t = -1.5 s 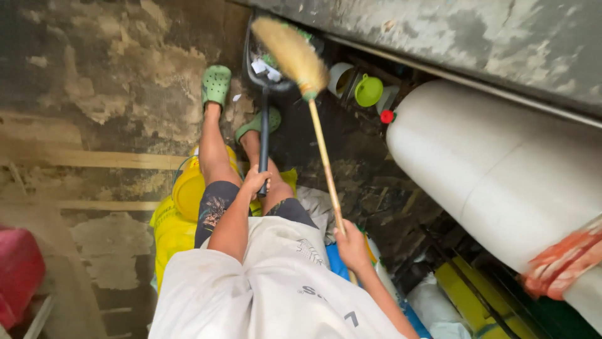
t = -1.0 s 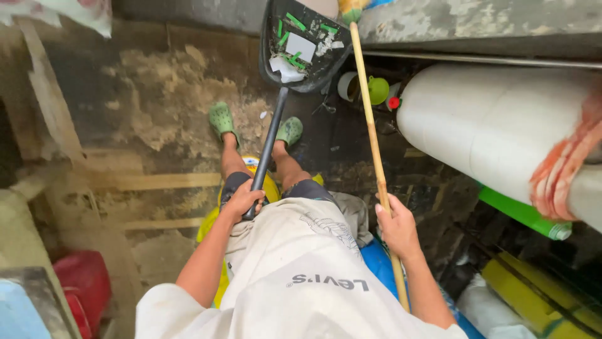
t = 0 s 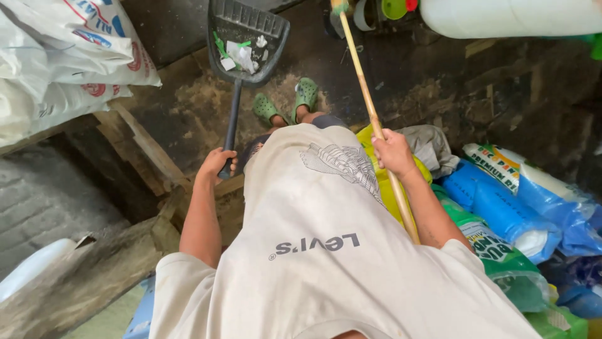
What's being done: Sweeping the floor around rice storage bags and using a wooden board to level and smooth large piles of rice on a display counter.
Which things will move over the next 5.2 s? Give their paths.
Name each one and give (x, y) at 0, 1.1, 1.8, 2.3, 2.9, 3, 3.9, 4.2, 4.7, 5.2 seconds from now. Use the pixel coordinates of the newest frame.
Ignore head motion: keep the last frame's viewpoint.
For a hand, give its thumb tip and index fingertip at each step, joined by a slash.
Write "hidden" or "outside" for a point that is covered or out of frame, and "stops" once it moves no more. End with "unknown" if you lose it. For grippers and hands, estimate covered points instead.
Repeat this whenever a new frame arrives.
straw broom with wooden handle: (357, 64) (317, 134) (274, 123) (291, 94) (315, 64) (295, 73) (255, 89) (257, 111) (313, 141) (258, 23)
black long-handled dustpan: (243, 55) (193, 89) (215, 77) (210, 72) (197, 73) (196, 69) (187, 72) (174, 77) (106, 79) outside
left hand: (236, 153)/(234, 154) (185, 109)/(186, 108) (205, 98)/(209, 98) (205, 93)/(208, 95) (203, 92)/(200, 89) (208, 81)/(208, 76) (202, 92)/(194, 88) (176, 113)/(169, 105) (41, 132)/(48, 123) outside
right hand: (374, 139)/(371, 137) (315, 215)/(313, 211) (291, 173)/(292, 174) (296, 143)/(299, 143) (320, 108)/(324, 110) (303, 117)/(307, 119) (278, 134)/(285, 134) (294, 170)/(293, 173) (309, 164)/(305, 167) (288, 84)/(289, 92)

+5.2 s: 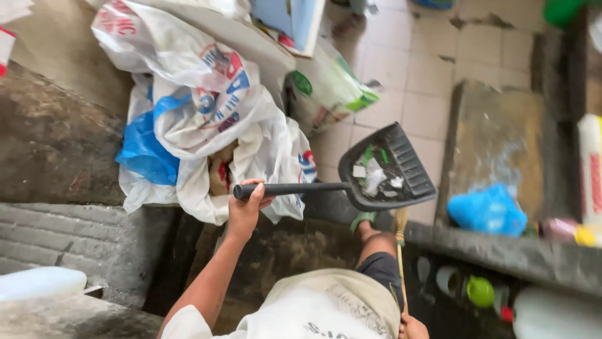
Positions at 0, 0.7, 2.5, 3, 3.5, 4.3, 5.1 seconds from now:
straw broom with wooden handle: (401, 259) (461, 116) (389, 85) (384, 95) (372, 47) (427, 21) outside
black long-handled dustpan: (376, 174) (426, 52) hidden hidden (372, 61) (383, 38) outside
left hand: (261, 186)/(264, 183) (315, 101)/(312, 103) unknown
right hand: (401, 311)/(400, 319) (467, 124)/(460, 126) (365, 101)/(365, 103) (356, 104)/(360, 107) (379, 49)/(384, 54) (405, 39)/(412, 33) outside

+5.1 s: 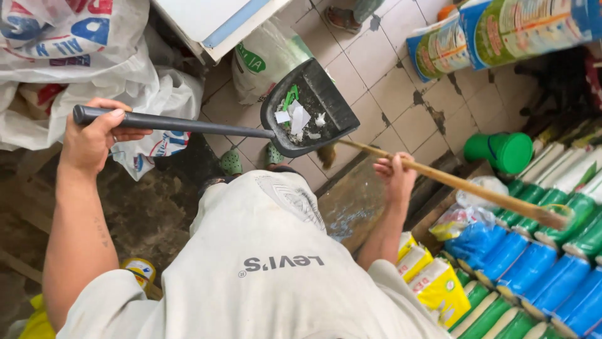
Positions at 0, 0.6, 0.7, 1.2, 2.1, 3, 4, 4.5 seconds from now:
straw broom with wooden handle: (376, 153) (417, 147) (418, 155) (387, 124) (365, 123) (339, 132) (327, 126) (331, 128)
black long-handled dustpan: (301, 115) (298, 123) (306, 112) (369, 74) (413, 76) (330, 86) (302, 69) (315, 81)
left hand: (123, 114)/(130, 114) (130, 146)/(135, 145) (146, 154)/(151, 152) (222, 189)/(222, 181) (304, 186)/(300, 181) (259, 202)/(265, 204) (211, 186)/(220, 184) (203, 199)/(224, 188)
right hand: (394, 156)/(393, 156) (434, 125)/(428, 139) (422, 131)/(419, 143) (416, 161)/(414, 172) (403, 148)/(407, 157) (386, 156)/(391, 164) stops

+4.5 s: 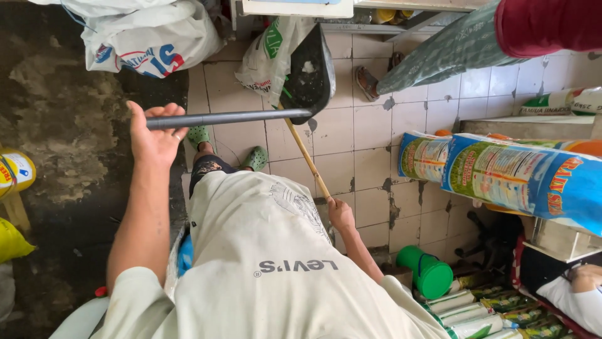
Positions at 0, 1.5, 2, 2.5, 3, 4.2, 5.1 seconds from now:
straw broom with wooden handle: (299, 143) (308, 149) (305, 144) (303, 139) (305, 144) (416, 149) (372, 91)
black long-handled dustpan: (309, 80) (299, 76) (288, 63) (283, 65) (281, 69) (277, 104) (238, 119)
left hand: (123, 102)/(156, 112) (73, 50)/(101, 71) (63, 53)/(94, 74) (61, 53)/(93, 71) (71, 38)/(98, 57) (187, 40)/(195, 63) (201, 34)/(202, 69)
right hand: (327, 199)/(328, 208) (338, 197)/(337, 212) (338, 198)/(338, 212) (338, 198)/(337, 212) (352, 210)/(352, 226) (552, 173)/(517, 184) (424, 83)/(415, 97)

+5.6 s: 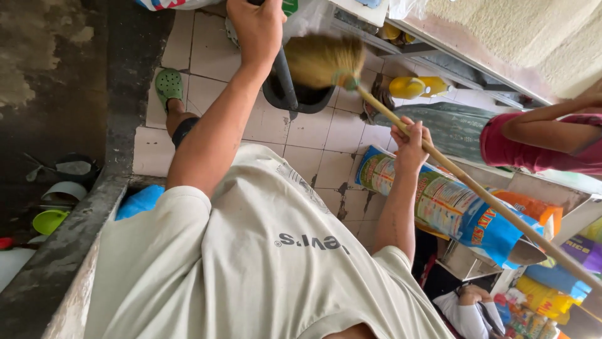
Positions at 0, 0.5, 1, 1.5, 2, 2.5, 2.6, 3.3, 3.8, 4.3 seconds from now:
straw broom with wooden handle: (378, 105) (420, 137) (443, 231) (375, 260) (358, 176) (181, 71) (131, 47) outside outside outside
black long-handled dustpan: (290, 92) (312, 72) (451, 159) (501, 207) (328, 80) outside outside outside outside outside
left hand: outside/(260, 17) outside/(266, 3) (323, 24)/(309, 41) (360, 67)/(333, 64) outside outside outside outside outside outside
right hand: (419, 122)/(409, 129) (480, 163)/(464, 170) (487, 273)/(468, 267) (395, 280)/(385, 283) (338, 163)/(334, 172) (161, 66)/(173, 77) (109, 38)/(118, 50) outside outside unknown

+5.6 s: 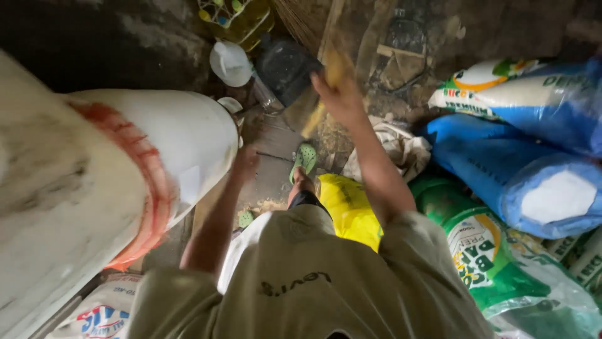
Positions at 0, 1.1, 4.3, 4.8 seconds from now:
left hand: (257, 151)/(256, 155) (137, 313)/(141, 309) outside outside
right hand: (312, 75)/(325, 96) (228, 232)/(231, 224) unknown

